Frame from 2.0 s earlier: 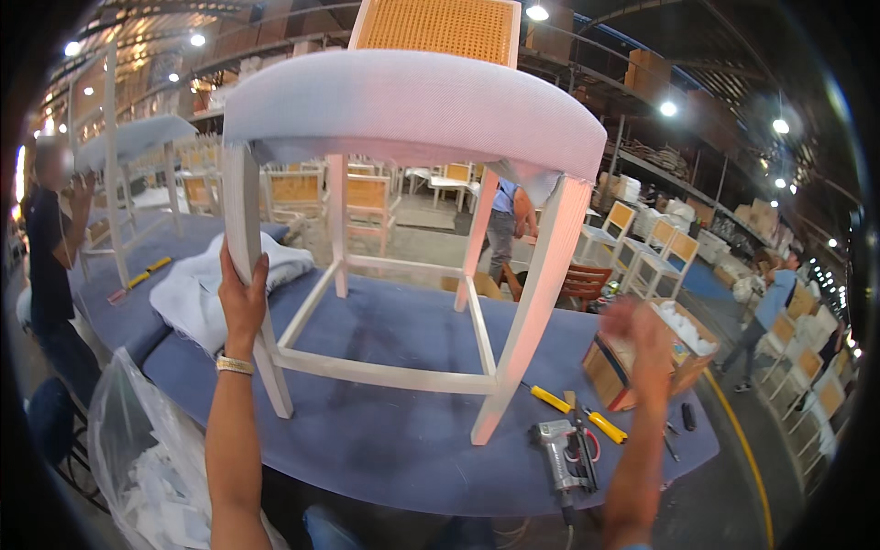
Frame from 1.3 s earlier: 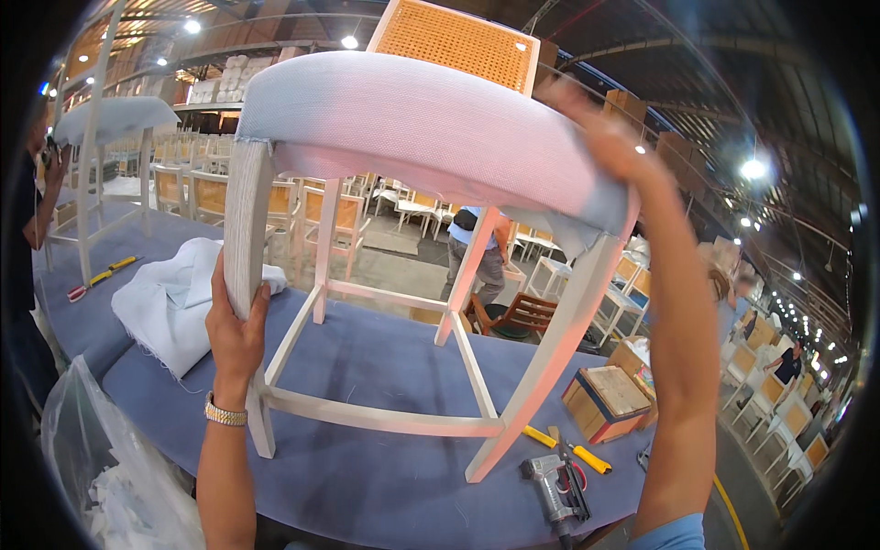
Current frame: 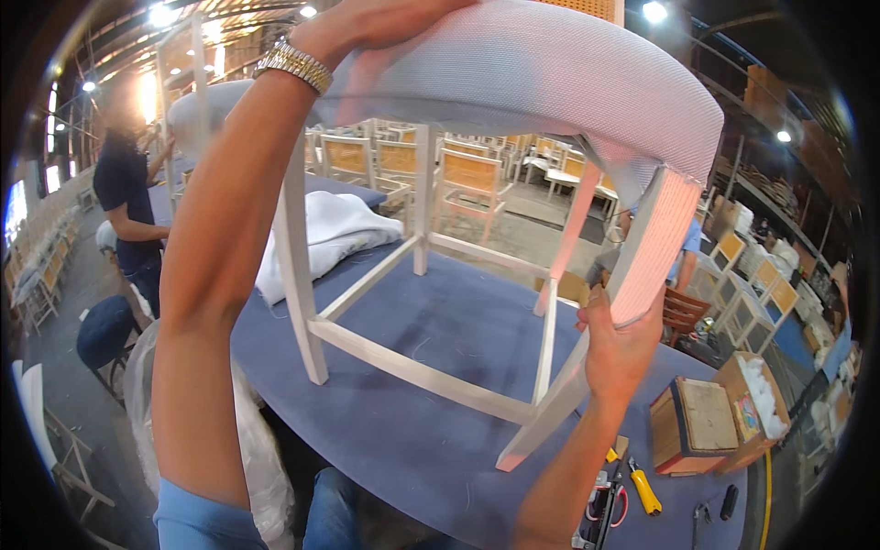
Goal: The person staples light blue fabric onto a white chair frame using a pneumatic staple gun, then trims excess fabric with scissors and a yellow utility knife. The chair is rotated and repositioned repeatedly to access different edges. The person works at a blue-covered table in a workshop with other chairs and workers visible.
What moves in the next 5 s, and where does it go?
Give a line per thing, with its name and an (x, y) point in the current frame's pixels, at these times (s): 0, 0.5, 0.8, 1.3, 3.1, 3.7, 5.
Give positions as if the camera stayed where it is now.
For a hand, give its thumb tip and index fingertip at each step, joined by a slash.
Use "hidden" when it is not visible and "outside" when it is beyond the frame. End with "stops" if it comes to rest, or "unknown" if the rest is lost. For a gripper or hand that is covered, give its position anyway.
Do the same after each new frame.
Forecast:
white chair with light blue seat and cane back: (502, 124) (494, 129) (480, 112) (460, 116) (497, 142) (499, 125) (492, 127)
silver and black pneumatic staple gun: (600, 509) (600, 509) (600, 509) (600, 509) (600, 509) (600, 509) (635, 502)
left hand: outside (714, 95)/(686, 25) outside (707, 230)/(709, 82) (581, 324)/(588, 278) (278, 135)/(262, 110) (320, 256)/(303, 246)
right hand: (596, 290)/(623, 265) (609, 284)/(634, 259) (589, 290)/(624, 257) (600, 289)/(621, 260) (599, 534)/(577, 509) (611, 523)/(594, 501) (637, 507)/(635, 500)

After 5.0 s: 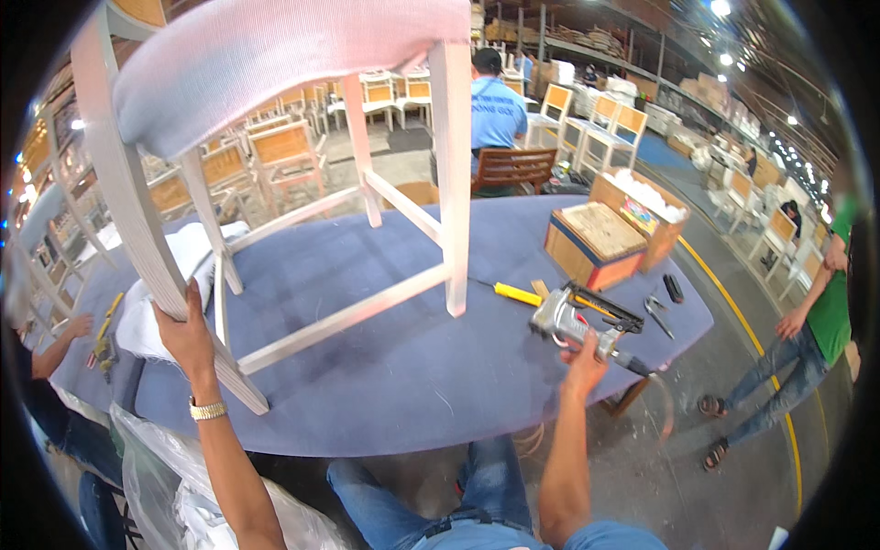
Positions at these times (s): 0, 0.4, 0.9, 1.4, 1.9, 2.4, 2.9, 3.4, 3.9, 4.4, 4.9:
white chair with light blue seat and cane back: (282, 89) (258, 83) (296, 58) (308, 47) (296, 49) (302, 48) (320, 41) (307, 47) (295, 48) (288, 48) (283, 46)
silver and black pneumatic staple gun: (580, 323) (514, 340) (530, 293) (502, 117) (494, 86) (486, 90) (485, 110) (509, 135) (473, 107) (449, 106) (487, 124)
left hand: (188, 286)/(170, 289) (153, 303)/(117, 289) outside (413, 49)/outside (401, 43)/outside (384, 35)/outside (378, 51)/outside (406, 34)/outside (376, 46)/outside (347, 33)/outside outside
right hand: (588, 331)/(582, 328) (506, 374)/(520, 362) (483, 314)/(486, 292) (437, 113)/(445, 88) (432, 95)/(439, 71) (422, 94)/(432, 72) (425, 111)/(434, 84) (440, 125)/(449, 99) (400, 103)/(410, 81) (382, 104)/(390, 78) (426, 119)/(435, 94)

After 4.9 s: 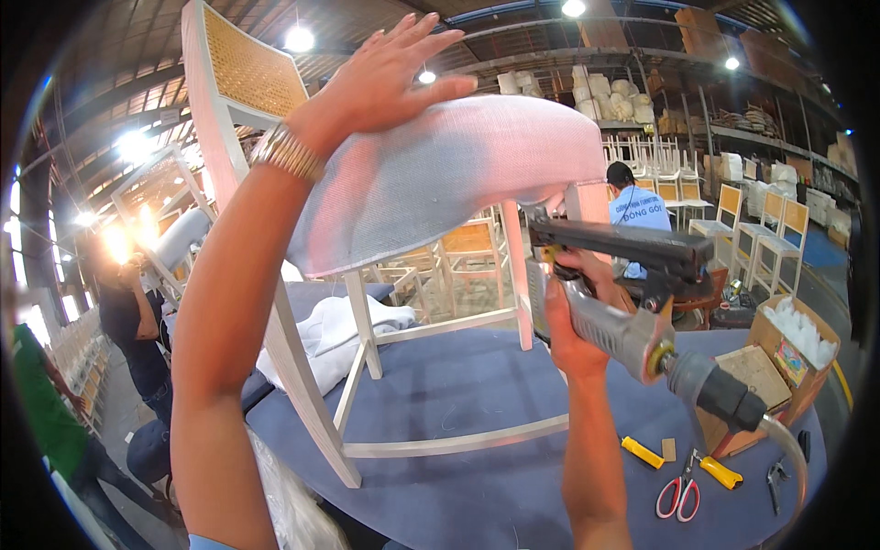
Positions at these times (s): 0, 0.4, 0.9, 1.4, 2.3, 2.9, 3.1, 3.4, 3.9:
silver and black pneumatic staple gun: (612, 296) (611, 293) (567, 273) (542, 276) (582, 307) (548, 280) (544, 280) (522, 282) (555, 354)
left hand: (471, 107)/(464, 40) (494, 200)/(490, 97) (478, 198)/(497, 103) (462, 186)/(507, 113) (463, 194)/(449, 104) (451, 199)/(460, 106) (449, 200)/(461, 107) (434, 190)/(473, 112) (415, 290)/(432, 215)
right hand: (553, 283)/(564, 256) (538, 281)/(550, 254) (498, 269)/(508, 242) (477, 276)/(485, 250) (509, 288)/(519, 261) (479, 275)/(488, 247) (472, 272)/(482, 244) (455, 276)/(462, 248) (483, 337)/(493, 307)

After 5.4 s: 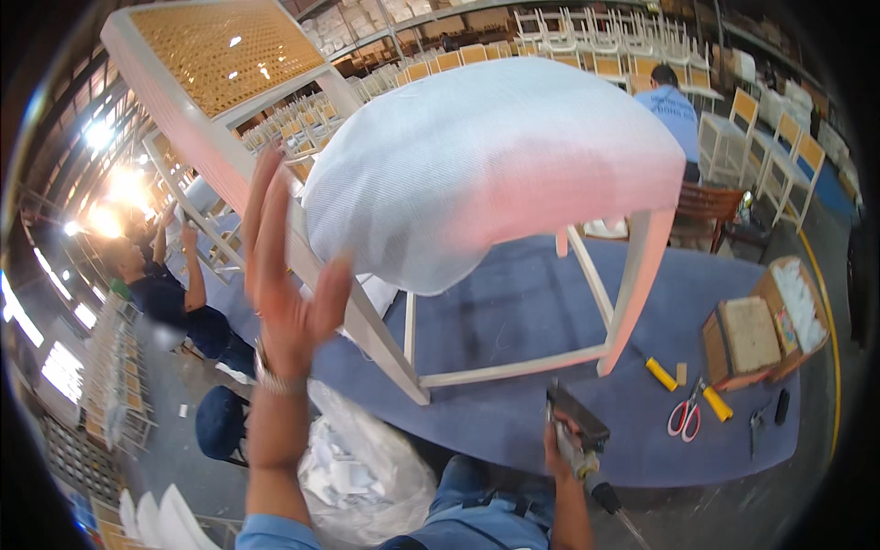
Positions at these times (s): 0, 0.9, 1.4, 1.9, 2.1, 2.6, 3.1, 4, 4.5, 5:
white chair with light blue seat and cane back: (467, 192) (509, 164) (512, 172) (519, 173) (519, 173) (500, 185) (498, 183) (484, 191) (477, 196) (452, 197)
silver and black pneumatic staple gun: (577, 433) (461, 348) (436, 345) (442, 346) (455, 362) (418, 351) (400, 349) (394, 359) (380, 359) (406, 379)
left hand: (356, 243)/(295, 166) (439, 238)/(475, 139) (433, 235)/(491, 159) (413, 278)/(467, 235) (418, 217)/(419, 104) (415, 246)/(441, 157) (409, 245)/(459, 181) (385, 250)/(410, 170) (385, 248)/(422, 182) (379, 265)/(392, 160)
right hand: (548, 429)/(558, 413) (465, 315)/(477, 297) (455, 317)/(465, 296) (455, 330)/(463, 311) (461, 338)/(473, 321) (438, 321)/(448, 304) (426, 324)/(433, 306) (412, 326)/(420, 308) (403, 328)/(410, 311) (409, 338)/(417, 323)

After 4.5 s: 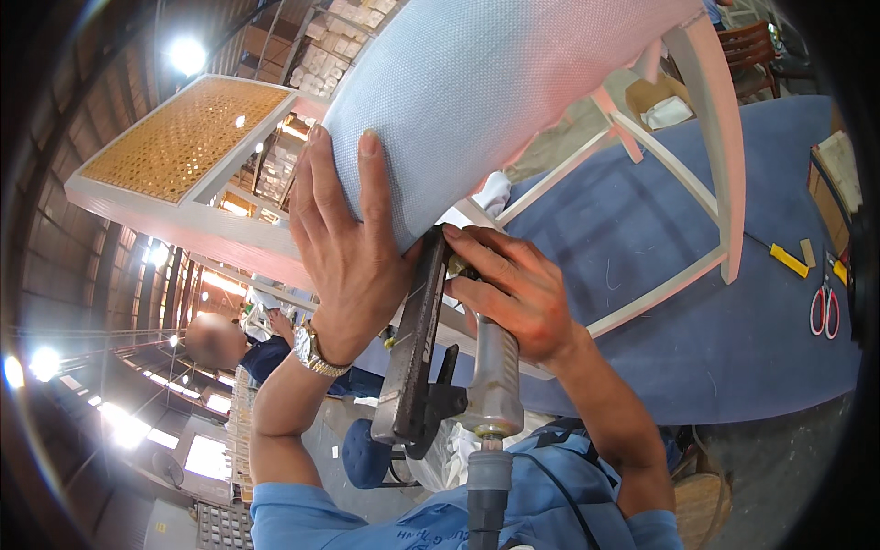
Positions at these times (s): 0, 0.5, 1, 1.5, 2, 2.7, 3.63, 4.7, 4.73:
white chair with light blue seat and cane back: (474, 117) (441, 133) (448, 127) (429, 136) (431, 140) (414, 150) (431, 121) (463, 99) (468, 87)
silver and black pneumatic staple gun: (447, 355) (477, 371) (434, 359) (440, 368) (414, 371) (405, 374) (494, 362) (616, 368) (651, 362)
left hand: (417, 226)/(379, 131) (414, 247)/(339, 130) (414, 241)/(371, 152) (403, 267)/(371, 170) (395, 260)/(350, 166) (381, 275)/(360, 182) (412, 221)/(336, 110) (432, 243)/(371, 128) (438, 237)/(372, 117)
right hand: (466, 308)/(465, 286) (479, 318)/(478, 298) (455, 312)/(450, 292) (455, 321)/(451, 303) (438, 330)/(430, 308) (433, 334)/(423, 314) (479, 314)/(484, 300) (567, 321)/(571, 297) (595, 322)/(602, 297)

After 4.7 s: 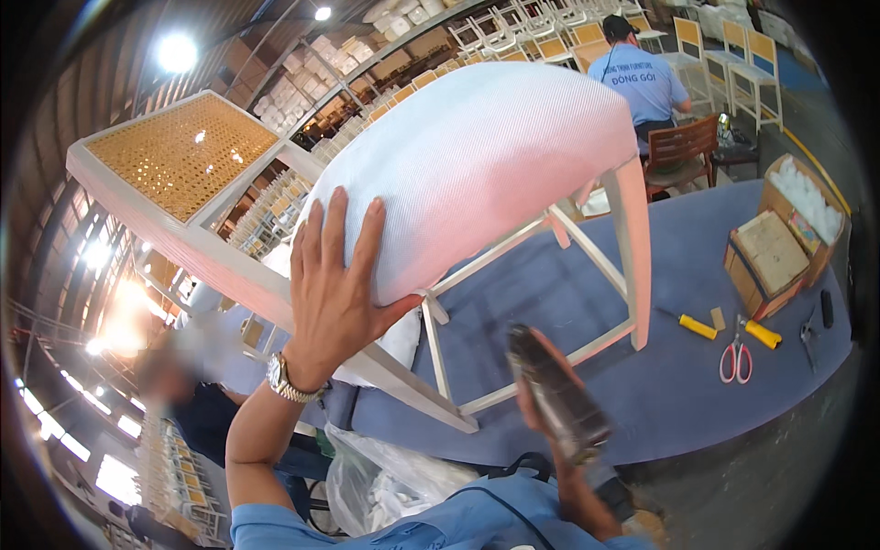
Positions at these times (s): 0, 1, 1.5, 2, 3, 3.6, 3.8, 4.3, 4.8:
white chair with light blue seat and cane back: (447, 192) (358, 243) (327, 233) (429, 205) (397, 242) (364, 230) (315, 279) (259, 295) (257, 291)
silver and black pneumatic staple gun: (558, 399) (688, 383) stops
yellow-handled screwdriver: (692, 324) (692, 324) (692, 324) (692, 324) (688, 320) (649, 283) (530, 299) (470, 326) (452, 347)
left hand: (398, 297)/(376, 202) (431, 336)/(351, 317) (354, 323)/(325, 318) (300, 302)/(293, 294) (289, 317)/(281, 313) (344, 306)/(331, 294) (380, 303)/(317, 282) (383, 298)/(319, 269) (381, 299)/(312, 272)
right hand: (514, 372)/(520, 353) (683, 307)/(678, 314) (665, 183)/(650, 169) (573, 296)/(593, 261) (692, 334)/(697, 322) (659, 306)/(663, 266) (564, 315)/(548, 270) (500, 336)/(491, 303) (488, 355)/(481, 322)

